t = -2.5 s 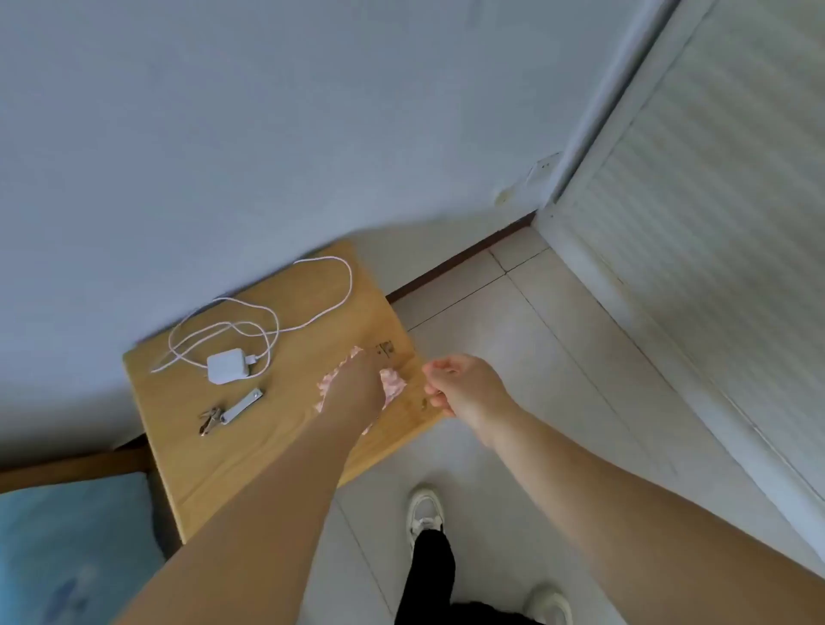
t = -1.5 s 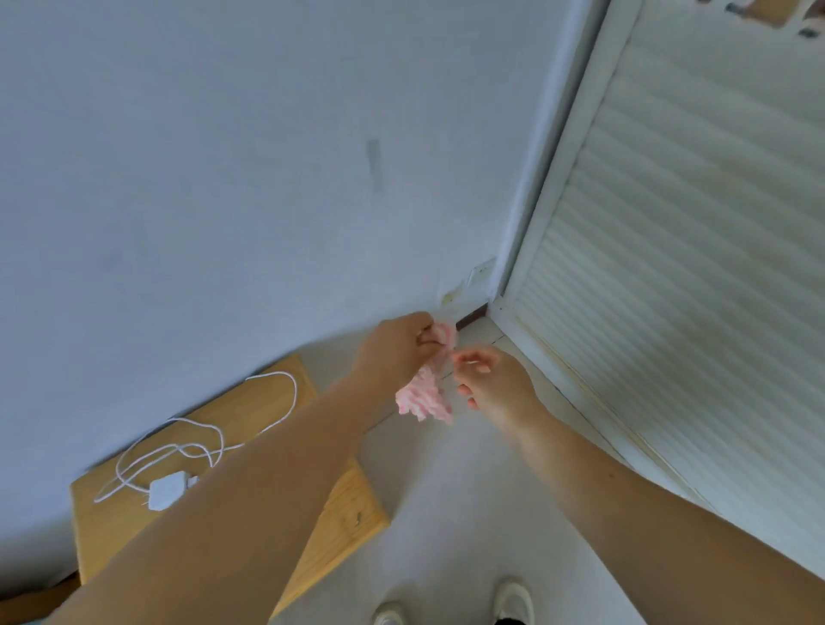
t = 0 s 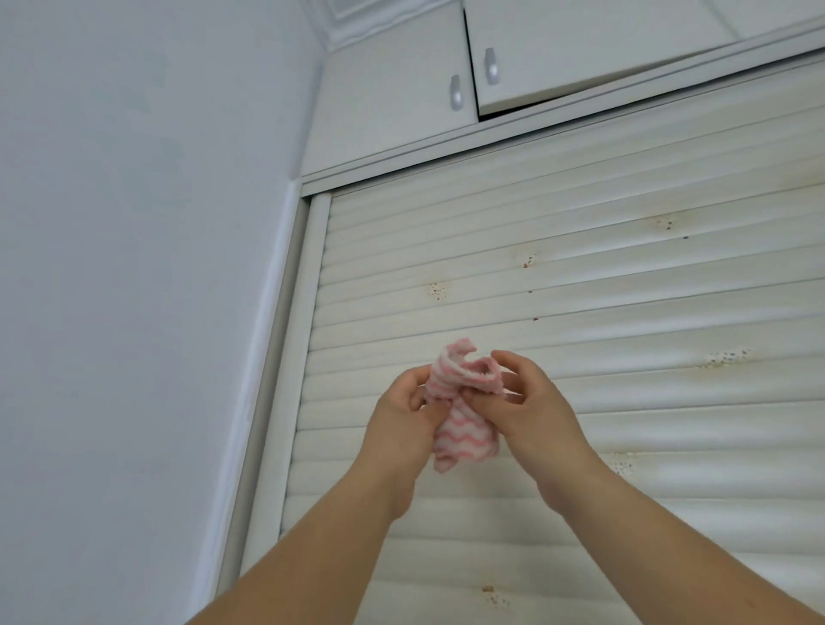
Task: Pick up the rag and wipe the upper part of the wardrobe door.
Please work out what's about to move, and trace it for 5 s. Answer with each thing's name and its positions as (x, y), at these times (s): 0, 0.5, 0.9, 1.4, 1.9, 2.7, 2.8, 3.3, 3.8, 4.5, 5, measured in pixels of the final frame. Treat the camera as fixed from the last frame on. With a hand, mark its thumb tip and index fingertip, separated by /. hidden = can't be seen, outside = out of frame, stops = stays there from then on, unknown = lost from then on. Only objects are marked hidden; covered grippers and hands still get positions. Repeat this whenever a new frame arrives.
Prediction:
pink and white zigzag rag: (463, 406) (482, 345) (453, 310) (430, 310) (454, 296) (433, 283) (452, 280) (389, 295) (414, 287) (372, 297) (410, 310)
left hand: (449, 401)/(456, 376) (435, 370)/(439, 338) (369, 375)/(380, 337) (365, 371)/(377, 339) stops
right hand: (463, 390)/(476, 356) (481, 337)/(484, 330) (452, 333)/(440, 314) (405, 328)/(415, 297) (443, 311)/(453, 290) (416, 299)/(423, 279) (439, 294)/(451, 279) (379, 308)/(383, 292) (428, 287)/(425, 276) (374, 316)/(359, 295) (406, 326)/(402, 312)

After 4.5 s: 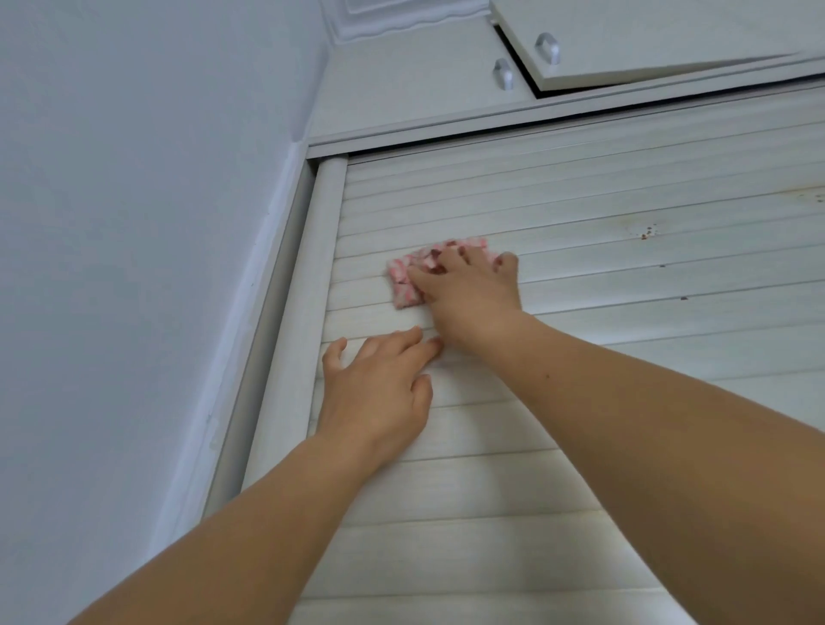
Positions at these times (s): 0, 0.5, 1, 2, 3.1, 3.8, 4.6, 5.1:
pink and white zigzag rag: (431, 264) (501, 278) (720, 250) (698, 284) (717, 222) (705, 226) (681, 208) (812, 187)
left hand: (423, 362)/(444, 324) (428, 360)/(436, 325) (486, 334)/(468, 320) (609, 318)/(586, 305) (599, 309)/(594, 277) (600, 310)/(585, 303) (633, 279)/(596, 291) (799, 268)/(783, 238)
right hand: (433, 291)/(406, 264) (499, 299)/(481, 285) (732, 257)/(703, 252) (704, 302)/(675, 283) (731, 244)/(696, 234) (750, 221)/(724, 213) (708, 212)/(672, 198) outside/(804, 177)

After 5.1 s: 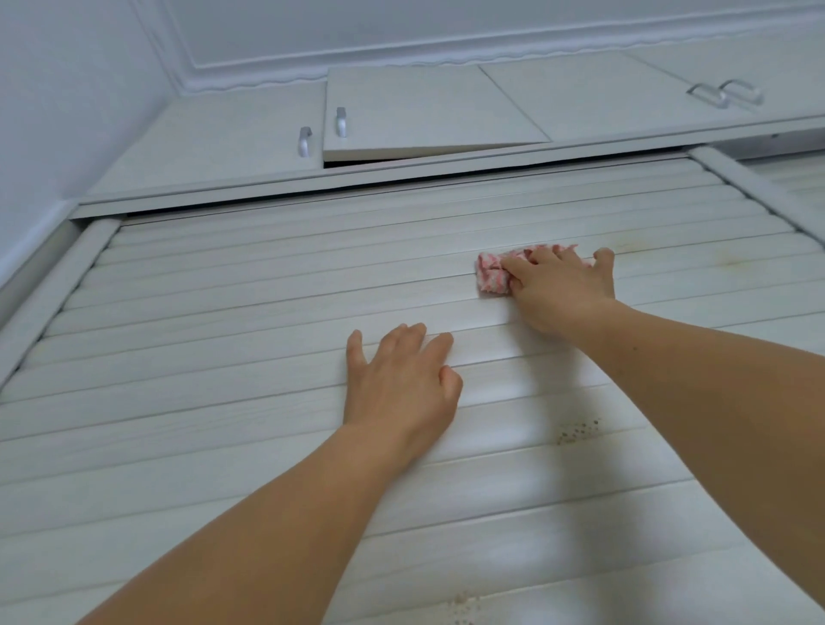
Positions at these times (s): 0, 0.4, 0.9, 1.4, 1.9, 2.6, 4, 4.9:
pink and white zigzag rag: (504, 268) (549, 264) (527, 263) (426, 284) (530, 268) (568, 283) (590, 258) (612, 231)
left hand: (441, 355)/(450, 321) (446, 359)/(452, 323) (444, 365)/(451, 322) (449, 366)/(451, 329) (454, 354)/(453, 337) (466, 360)/(454, 338) (597, 324)/(590, 298) (605, 304)/(585, 312)
right hand: (523, 272)/(503, 258) (572, 277)/(553, 259) (544, 266)/(534, 259) (455, 277)/(437, 272) (574, 270)/(541, 260) (597, 280)/(572, 271) (620, 255)/(596, 248) (616, 244)/(589, 224)

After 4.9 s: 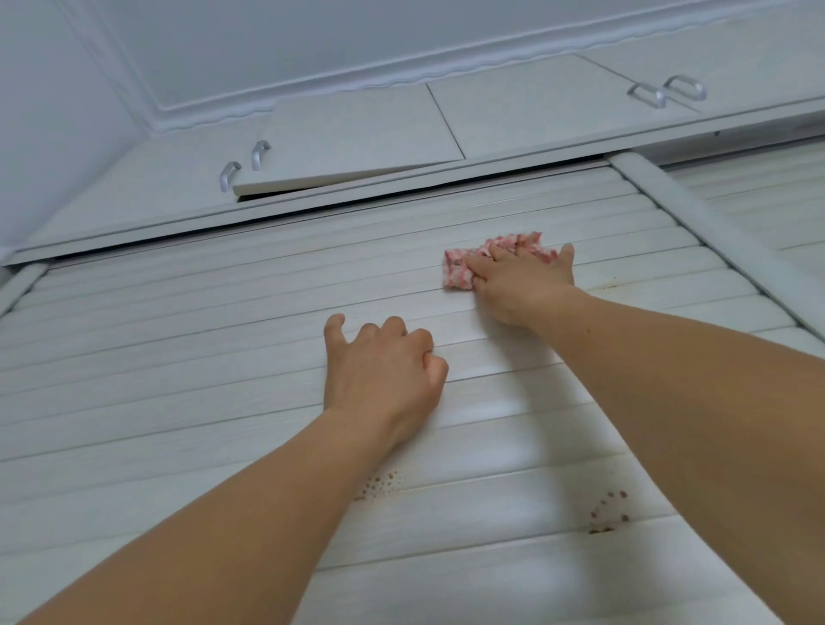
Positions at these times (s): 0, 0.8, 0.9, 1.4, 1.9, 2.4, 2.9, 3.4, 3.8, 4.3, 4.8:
pink and white zigzag rag: (485, 255) (501, 258) (530, 247) (650, 237) (524, 275) (662, 273) (594, 285) (550, 293) (681, 267) (577, 320) (625, 352)
left hand: (427, 343)/(430, 347) (506, 331)/(500, 323) (519, 327)/(513, 329) (521, 324)/(515, 325) (521, 331)/(516, 308) (521, 327)/(510, 321) (516, 331)/(514, 319) (517, 334)/(513, 322) (517, 335)/(515, 323) (504, 333)/(512, 312) (521, 355)/(523, 320)
right hand: (484, 270)/(467, 248) (503, 276)/(476, 256) (529, 262)/(505, 246) (647, 255)/(632, 253) (527, 290)/(505, 295) (707, 268)/(673, 266) (619, 278)/(596, 275) (584, 289)/(552, 284) (737, 268)/(705, 265) (598, 317)/(558, 302) (647, 357)/(605, 332)

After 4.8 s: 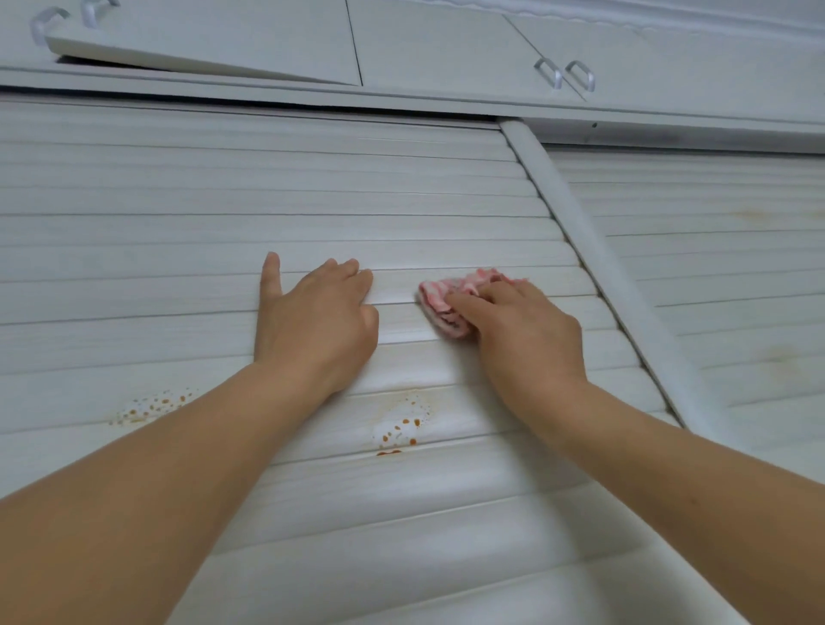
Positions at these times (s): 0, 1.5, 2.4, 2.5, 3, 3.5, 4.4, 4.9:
pink and white zigzag rag: (456, 299) (405, 306) (251, 349) (305, 349) (451, 358) (424, 379) (477, 422) (410, 432)
left hand: (357, 289)/(371, 258) (171, 323)/(227, 288) outside/(65, 381) outside/(100, 394) outside/(243, 531) (175, 607)/(264, 526) (149, 613)/(236, 552) (152, 599)/(236, 551)
right hand: (471, 304)/(444, 279) (428, 301)/(409, 284) (277, 330)/(250, 320) (327, 326)/(301, 322) (482, 354)/(459, 345) (449, 384)/(438, 368) (505, 430)/(505, 416) (434, 435)/(443, 423)

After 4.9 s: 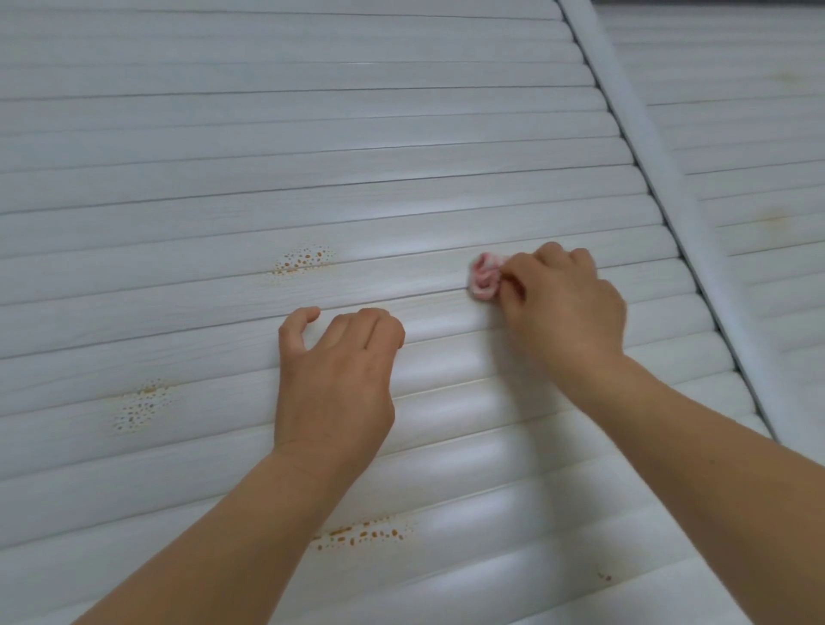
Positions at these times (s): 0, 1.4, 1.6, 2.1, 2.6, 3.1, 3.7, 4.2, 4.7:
pink and white zigzag rag: (487, 276) (585, 226) (471, 232) (495, 247) (376, 257) (230, 278) (298, 270) (403, 244) (220, 247)
left hand: (355, 366)/(390, 345) (388, 364)/(404, 314) (391, 369)/(404, 314) (383, 374)/(402, 332) (150, 340)/(194, 293) (66, 369)/(123, 318) (81, 367)/(123, 319) stops
right hand: (510, 275)/(511, 269) (614, 229)/(601, 220) (497, 231)/(480, 216) (509, 247)/(488, 241) (332, 287)/(334, 270) (204, 322)/(221, 313) (304, 259)/(311, 247) (424, 226)/(415, 229) (227, 229)/(239, 236)

